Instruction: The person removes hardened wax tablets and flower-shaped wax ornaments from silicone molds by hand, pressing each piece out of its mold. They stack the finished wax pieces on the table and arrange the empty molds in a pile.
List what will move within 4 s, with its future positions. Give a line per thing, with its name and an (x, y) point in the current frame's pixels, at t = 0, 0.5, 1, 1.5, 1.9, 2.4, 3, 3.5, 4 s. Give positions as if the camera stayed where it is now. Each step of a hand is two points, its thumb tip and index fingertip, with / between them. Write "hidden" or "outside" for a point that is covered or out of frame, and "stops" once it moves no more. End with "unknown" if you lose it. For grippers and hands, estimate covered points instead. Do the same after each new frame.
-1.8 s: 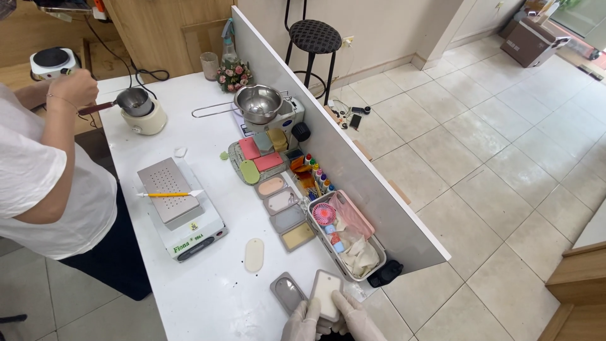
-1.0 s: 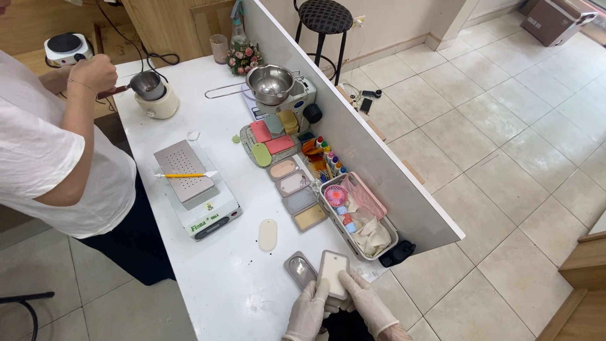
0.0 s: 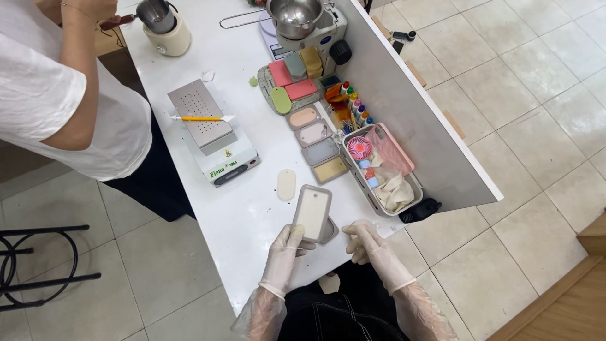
gray mold with white rectangular wax tablet: (312, 212) (250, 208) (254, 202) stops
yellow rectangular wax tablet: (329, 170) (329, 170) (325, 173) (355, 202) (372, 223) (381, 233) (378, 244) (381, 224) (367, 207)
gray rectangular silicone mold: (329, 170) (329, 170) (325, 173) (355, 202) (371, 223) (381, 234) (378, 246) (380, 225) (367, 207)
left hand: (300, 228)/(310, 234) (252, 214)/(242, 223) (314, 177)/(301, 183) (346, 216)/(346, 220) (363, 216)/(352, 205) (361, 207)/(362, 211) (354, 206)/(369, 217) (362, 222)/(366, 238) (346, 210)/(360, 223)
right hand: (359, 227)/(344, 234) (361, 231)/(345, 240) (372, 235)/(357, 239) (378, 218)/(369, 215) (380, 205)/(374, 204) (389, 213)/(380, 219) (394, 214)/(377, 217) (400, 199)/(384, 203) (386, 211)/(370, 215)

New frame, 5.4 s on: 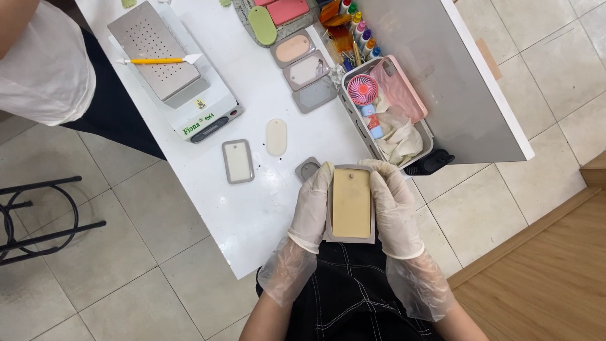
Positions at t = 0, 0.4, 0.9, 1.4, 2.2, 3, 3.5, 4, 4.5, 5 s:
yellow rectangular wax tablet: (351, 203) (347, 202) (353, 201) (363, 203) (362, 204) (334, 198) (280, 206) (262, 164) (276, 129) (280, 135)
gray rectangular silicone mold: (351, 205) (349, 205) (353, 203) (364, 204) (365, 207) (345, 186) (349, 148) (335, 134) stops
left hand: (324, 167)/(341, 169) (327, 170)/(345, 174) (334, 167)/(350, 165) (345, 175)/(353, 167) (349, 177)/(353, 171) (314, 167)/(348, 166) (276, 177)/(294, 177) (281, 166)/(254, 156) (292, 139)/(257, 122) (306, 101)/(283, 108)
right hand: (374, 177)/(365, 165) (372, 177)/(361, 163) (370, 170)/(359, 163) (374, 173)/(363, 166) (370, 173)/(362, 166) (348, 174)/(357, 160) (367, 137)/(365, 133) (355, 163)/(361, 151) (362, 171)/(364, 158) (368, 172)/(368, 161)

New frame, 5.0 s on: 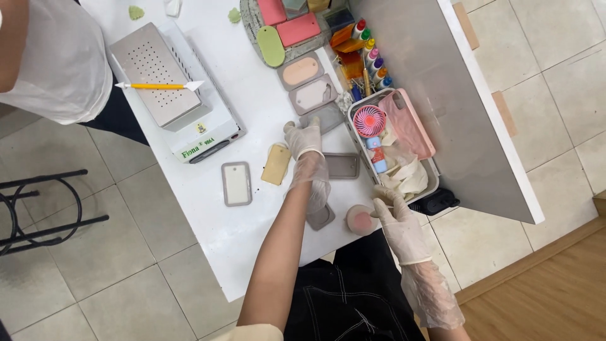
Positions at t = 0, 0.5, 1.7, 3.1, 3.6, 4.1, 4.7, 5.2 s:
gray hexagonal wax tablet: (323, 118) (344, 165) (489, 323) (455, 268) (493, 215) (505, 206) (506, 279) (542, 313)
gray hexagon-cavity silicone mold: (323, 118) (344, 165) (477, 308) (440, 249) (472, 203) (477, 191) (463, 249) (488, 274)
left hand: (316, 117)/(292, 122) (343, 168)/(331, 158) (435, 215)/(442, 197) (395, 199)/(388, 190) unknown
right hand: (376, 202)/(376, 188) (369, 189)/(370, 175) (494, 227)/(447, 205) (490, 205)/(450, 177) (502, 176)/(464, 176) (518, 180)/(470, 171) (490, 221)/(460, 215) (533, 231)/(460, 218)

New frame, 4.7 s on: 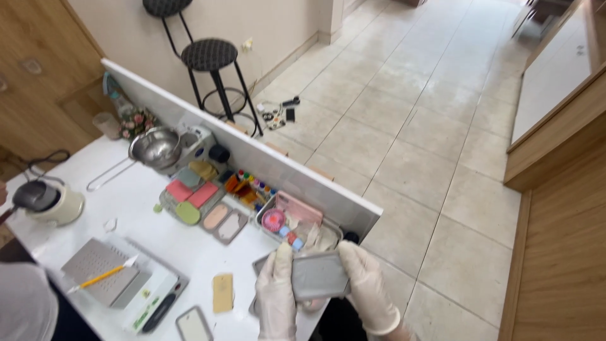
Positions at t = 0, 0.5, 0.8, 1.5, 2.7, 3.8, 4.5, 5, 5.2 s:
gray hexagonal wax tablet: (319, 276) (324, 274) (314, 261) (308, 250) outside (228, 291) (232, 296) stops
gray hexagon-cavity silicone mold: (319, 277) (323, 279) (312, 282) (288, 297) (263, 311) (263, 311) (264, 279) (257, 296) (257, 296)
left hand: (285, 248)/(301, 254) (283, 249)/(312, 255) (269, 250)/(300, 253) (265, 279)/(278, 291) outside (244, 292)/(210, 296) (240, 326)/(223, 330) (209, 236)/(203, 247) (218, 222)/(208, 241)
right hand: (345, 249)/(333, 257) (342, 239)/(309, 259) (331, 244)/(318, 243) (314, 255)/(307, 255) outside (298, 303)/(295, 282) (258, 295)/(252, 285) (295, 311)/(288, 302) (314, 304)/(305, 290)

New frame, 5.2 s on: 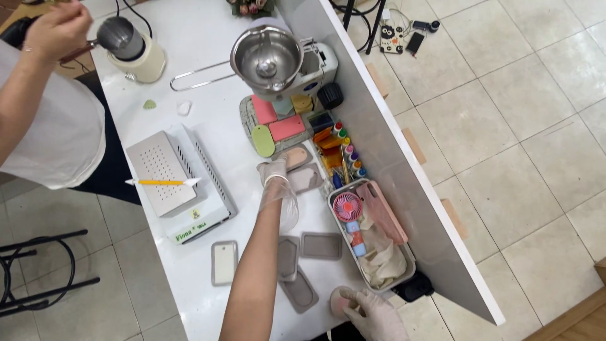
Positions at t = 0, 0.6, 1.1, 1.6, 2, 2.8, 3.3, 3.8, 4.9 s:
peach oval wax tablet: (294, 156) (309, 228) (343, 260) (343, 275) (312, 293) (313, 306) (316, 307) (312, 293) (320, 299)
gray oval-cavity silicone mold: (294, 156) (309, 227) (342, 258) (342, 269) (312, 283) (315, 292) (317, 292) (314, 279) (324, 277)
left hand: (285, 154)/(265, 165) (298, 231)/(300, 231) (340, 266)/(337, 266) (336, 278)/(332, 272) (299, 291)/(303, 283) (284, 300)/(310, 283) (289, 295)/(314, 281) (292, 285)/(304, 275) (296, 303)/(321, 305)
right hand: (346, 313)/(343, 291) (341, 273)/(336, 260) (355, 234)/(346, 218) (353, 239)/(343, 229) (331, 270)/(330, 253) (336, 284)/(328, 265) (337, 282)/(319, 274) (333, 280)/(319, 282) (330, 244)/(323, 237)

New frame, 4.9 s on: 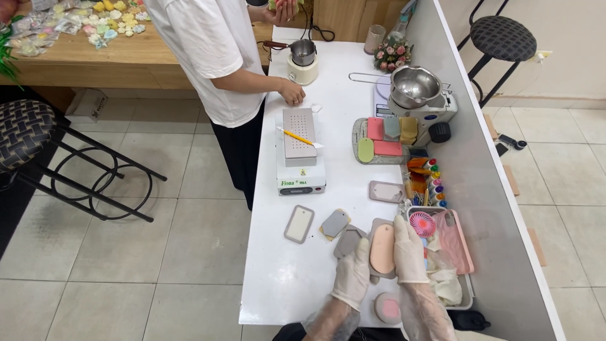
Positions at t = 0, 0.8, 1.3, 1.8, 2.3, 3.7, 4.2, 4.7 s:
peach oval wax tablet: (383, 248) (358, 266) (359, 264) (357, 255) (356, 247) (301, 261) (343, 224) (345, 223)
gray oval-cavity silicone mold: (383, 248) (358, 268) (360, 267) (359, 262) (358, 259) (375, 227) stops
left hand: (364, 241)/(375, 265) (347, 228)/(360, 237) (342, 229)/(357, 238) (337, 231)/(357, 235) (337, 229)/(347, 227) (309, 260)/(296, 249) (350, 230)/(337, 211) (350, 231)/(338, 206)
right hand: (400, 220)/(392, 219) (371, 233)/(362, 234) (369, 232)/(360, 237) (365, 236)/(355, 234) (371, 234)/(365, 232) (381, 240)/(385, 241) (386, 262)/(382, 264) (387, 266)/(383, 268)

